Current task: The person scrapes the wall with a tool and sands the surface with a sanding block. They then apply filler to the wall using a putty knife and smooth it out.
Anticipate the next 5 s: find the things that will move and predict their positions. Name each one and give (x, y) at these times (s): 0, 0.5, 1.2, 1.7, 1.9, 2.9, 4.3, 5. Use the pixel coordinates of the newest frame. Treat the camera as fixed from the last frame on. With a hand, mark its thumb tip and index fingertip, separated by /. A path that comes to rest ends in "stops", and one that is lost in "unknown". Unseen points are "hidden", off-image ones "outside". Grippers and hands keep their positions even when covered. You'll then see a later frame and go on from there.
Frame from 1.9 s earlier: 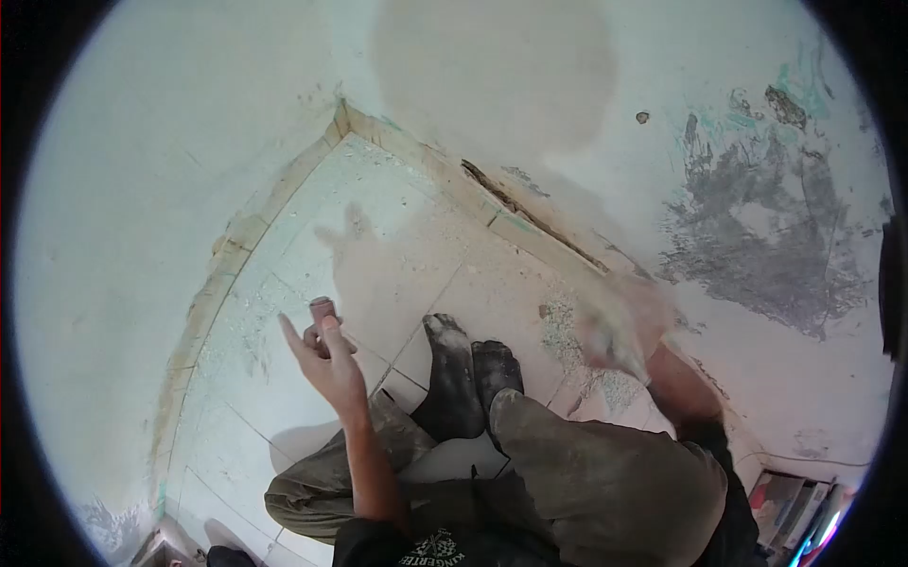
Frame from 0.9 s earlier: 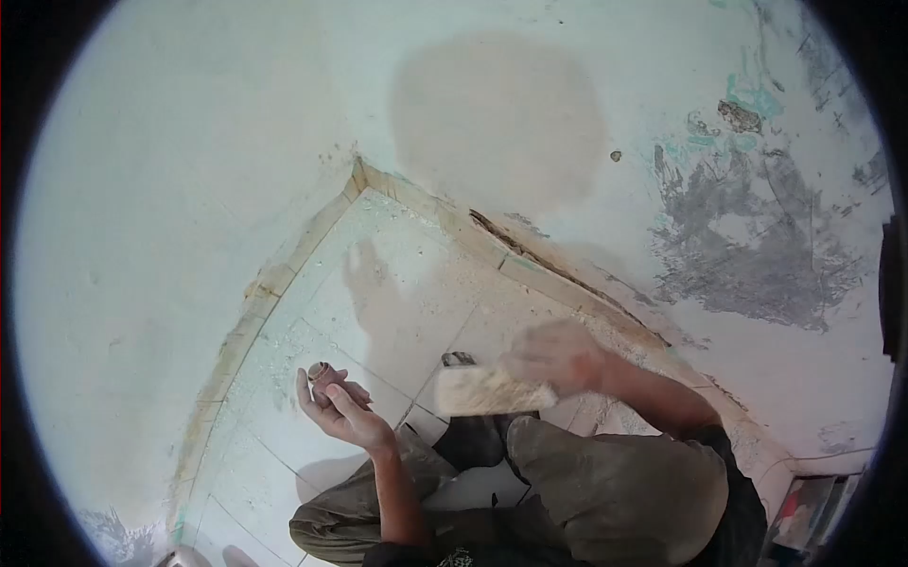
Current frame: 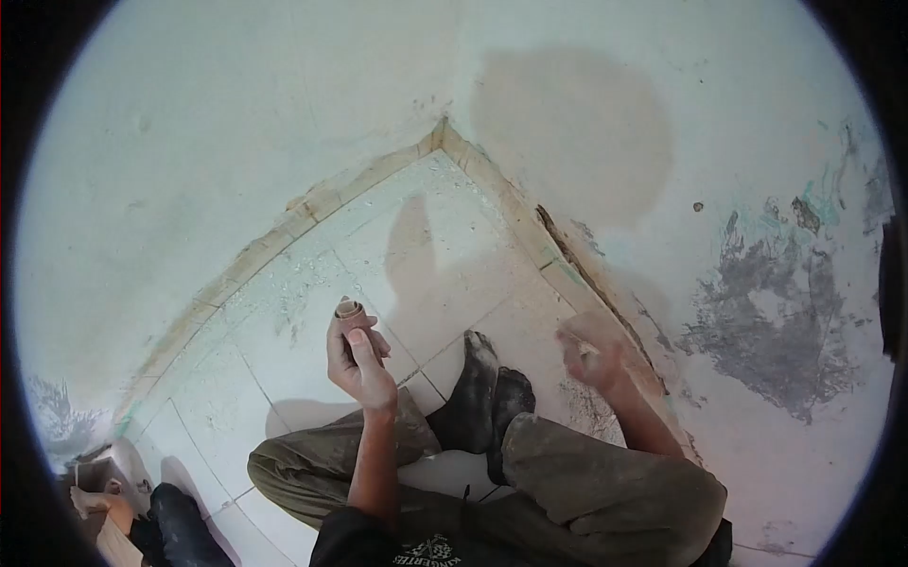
rolled reddish-brown sandpaper: (352, 319) (354, 307) (375, 306) (397, 310) (399, 313) (401, 309) (369, 304) (352, 307)
plaster-stained putty knife: (585, 344) (500, 399) (547, 294) (591, 291) (556, 351) (589, 280) (626, 262) (649, 269)
left hand: (348, 327)/(348, 301) (351, 313)/(351, 292) (378, 310)/(376, 294) (400, 315)/(397, 297) (403, 318)/(398, 299) (404, 313)/(400, 295) (370, 307)/(370, 292) (351, 308)/(353, 295)
right hand: (571, 326)/(573, 322) (530, 373)/(528, 363) (545, 315)/(541, 303) (597, 302)/(590, 304) (549, 347)/(543, 343) (585, 288)/(591, 294) (625, 270)/(632, 248) (643, 269)/(651, 253)

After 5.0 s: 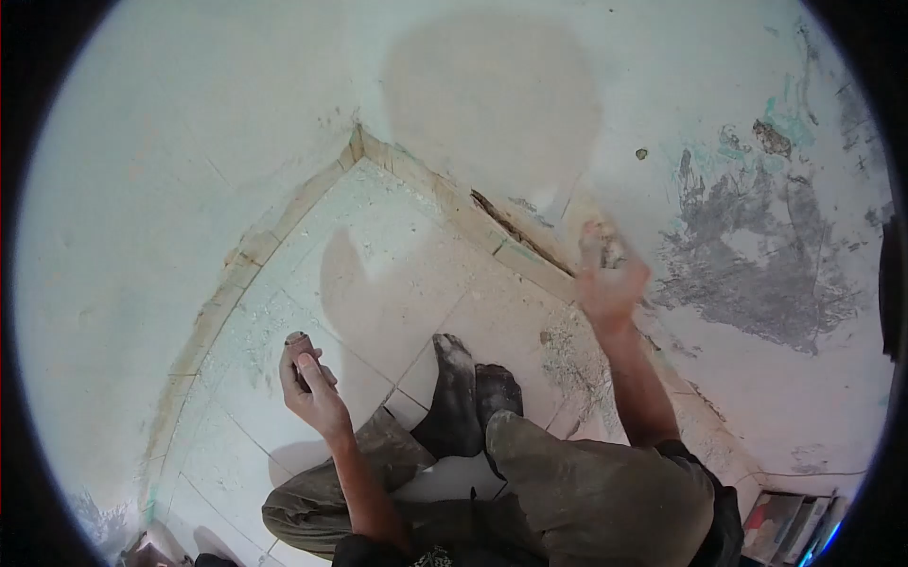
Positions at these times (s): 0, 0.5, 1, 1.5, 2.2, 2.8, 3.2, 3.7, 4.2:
rolled reddish-brown sandpaper: (301, 352) (287, 354) (308, 345) (319, 341) (324, 341) (334, 342) (352, 344) (355, 336) (368, 343)
plaster-stained putty knife: (599, 237) (566, 258) (567, 260) (585, 253) (550, 252) (571, 263) (561, 280) (557, 284) (575, 289)
left hand: (298, 354)/(300, 339) (288, 356)/(284, 340) (310, 348)/(305, 331) (320, 345)/(318, 329) (323, 345)/(320, 330) (338, 342)/(334, 327) (359, 346)/(343, 325) (360, 341)/(341, 336) (377, 339)/(342, 326)
right hand: (593, 238)/(598, 218) (562, 259)/(561, 237) (558, 259)/(558, 242) (569, 253)/(570, 227) (560, 259)/(566, 247) (566, 290)/(574, 277) (552, 294)/(560, 279) (539, 313)/(548, 290) (555, 302)/(551, 297)

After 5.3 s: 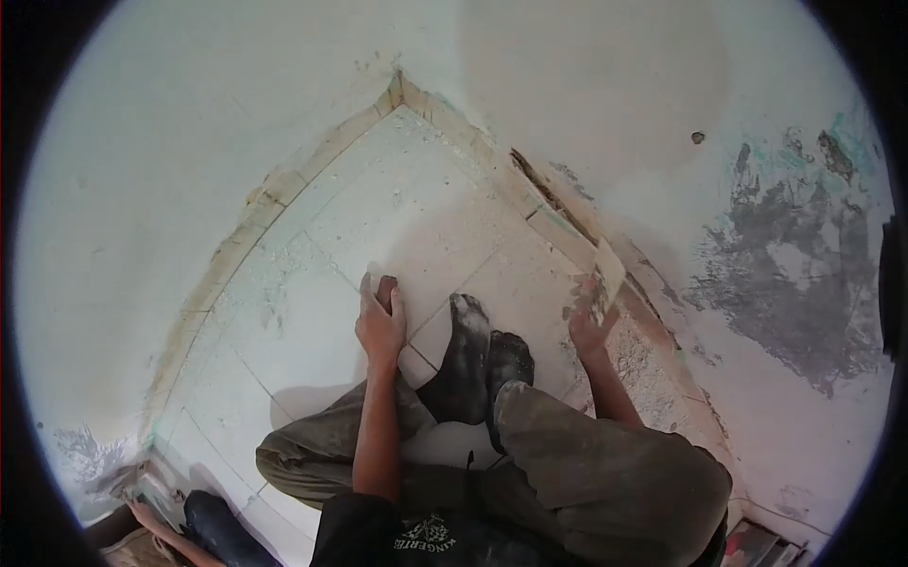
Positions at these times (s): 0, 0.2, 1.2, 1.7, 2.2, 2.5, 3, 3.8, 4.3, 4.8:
rolled reddish-brown sandpaper: (386, 291) (387, 292) (430, 300) (430, 294) (423, 294) (421, 293) (414, 290) (423, 295) (413, 293) (411, 292)
plaster-stained putty knife: (606, 281) (612, 270) (609, 277) (561, 239) (560, 244) (563, 236) (627, 229) (561, 203) (597, 230) (612, 219)
left hand: (396, 291)/(365, 274) (397, 292)/(367, 275) (439, 304)/(424, 284) (441, 298)/(429, 280) (433, 297)/(420, 278) (433, 295)/(421, 278) (427, 293)/(412, 276) (435, 297)/(423, 279) (423, 297)/(414, 278) (424, 295)/(413, 276)
right hand: (584, 288)/(580, 280) (601, 280)/(595, 274) (594, 283)/(580, 282) (551, 253)/(551, 256) (544, 258)/(538, 281) (546, 250)/(542, 260) (618, 234)/(605, 242) (561, 213)/(565, 188) (580, 219)/(590, 199) (596, 220)/(611, 194)

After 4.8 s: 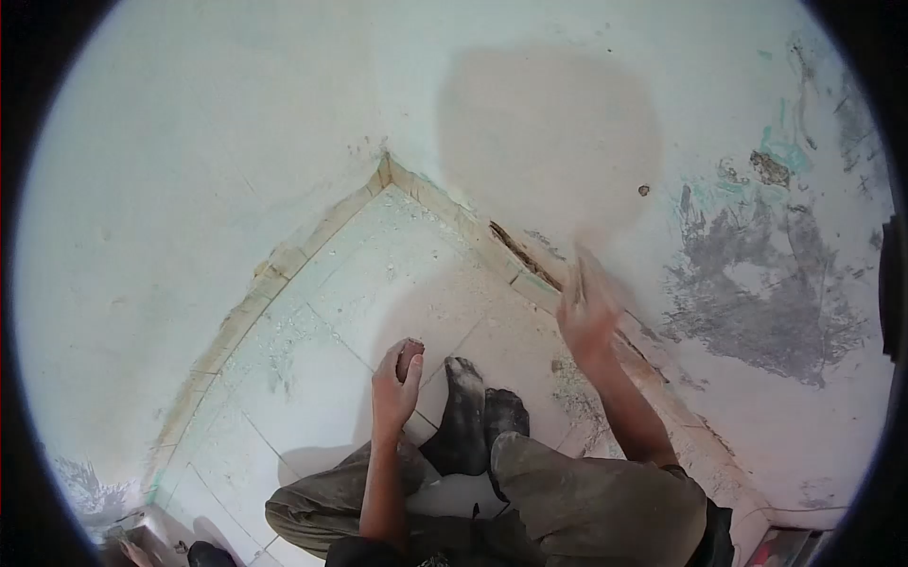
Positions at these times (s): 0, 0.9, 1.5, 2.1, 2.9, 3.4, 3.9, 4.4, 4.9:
rolled reddish-brown sandpaper: (409, 356) (410, 362) (420, 360) (422, 359) (391, 357) (529, 323) (529, 250) (538, 264) (553, 276)
plaster-stained putty knife: (579, 275) (600, 319) (602, 335) (588, 298) (523, 262) (568, 378) (566, 362) (565, 368) (554, 372)
left hand: (420, 358)/(410, 342) (419, 363)/(412, 349) (428, 363)/(418, 348) (429, 360)/(422, 346) (392, 356)/(390, 344) (517, 314)/(516, 323) (531, 243)/(517, 250) (539, 258)/(524, 257) (552, 274)/(538, 273)
right hand: (565, 278)/(575, 253) (585, 314)/(593, 299) (582, 331)/(591, 317) (573, 291)/(579, 276) (525, 269)/(526, 251) (570, 377)/(572, 364) (564, 365)/(566, 348) (560, 361)/(562, 347) (550, 368)/(559, 355)

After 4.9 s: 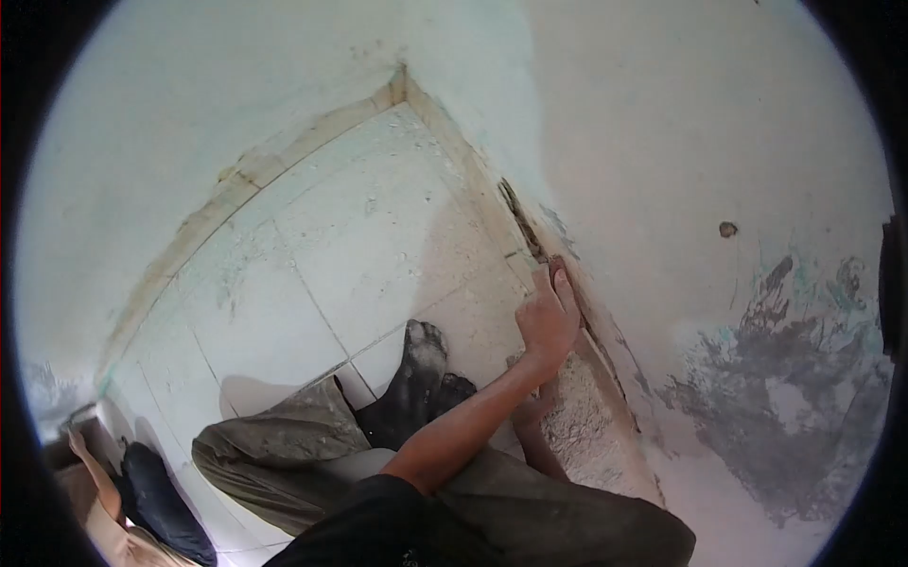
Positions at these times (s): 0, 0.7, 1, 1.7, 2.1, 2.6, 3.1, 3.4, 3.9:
rolled reddish-brown sandpaper: (559, 272) (546, 231) (568, 236) (590, 327) (501, 234) (585, 361) (482, 315) (509, 269) (556, 290)
plaster-stained putty knife: (522, 377) hidden hidden (529, 357) (532, 364) (532, 346) (529, 362) (530, 362) (529, 389)
left hand: (558, 270)/(543, 261) (547, 229)/(529, 227) (566, 237)/(549, 236) (591, 325)/(572, 310) (508, 232)/(498, 234) (582, 344)/(571, 329) (474, 291)/(482, 300) (503, 248)/(497, 259) (553, 275)/(539, 270)

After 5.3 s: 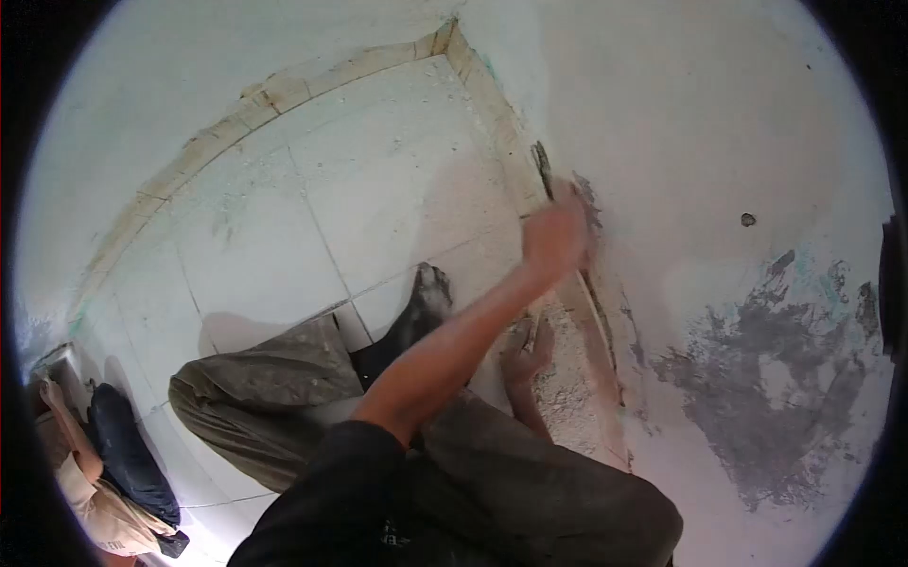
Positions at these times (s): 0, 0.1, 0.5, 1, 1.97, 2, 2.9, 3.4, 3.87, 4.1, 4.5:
rolled reddish-brown sandpaper: (575, 203) (589, 273) (596, 236) (304, 250) (367, 272) (386, 280) (555, 362) (567, 369) (368, 285) (337, 281) (346, 276)
plaster-stained putty knife: (533, 330) (528, 346) (530, 340) (594, 208) (525, 155) (514, 160) (542, 157) (534, 170) (618, 220) (566, 229) (568, 244)
left hand: (579, 214)/(559, 204) (579, 251)/(562, 241) (591, 232)/(575, 224) (305, 234)/(299, 226) (389, 274)/(381, 262) (407, 284)/(400, 271) (560, 372)/(566, 348) (575, 378)/(561, 365) (377, 290)/(366, 280) (347, 281)/(337, 272) (358, 276)/(348, 267)
right hand: (525, 322)/(537, 314) (523, 323)/(536, 314) (522, 325)/(534, 315) (574, 224)/(582, 215) (515, 159)/(521, 161) (506, 163)/(512, 163) (536, 158)/(538, 163) (528, 171)/(531, 170) (590, 224)/(601, 213) (564, 235)/(577, 230) (559, 256)/(567, 250)

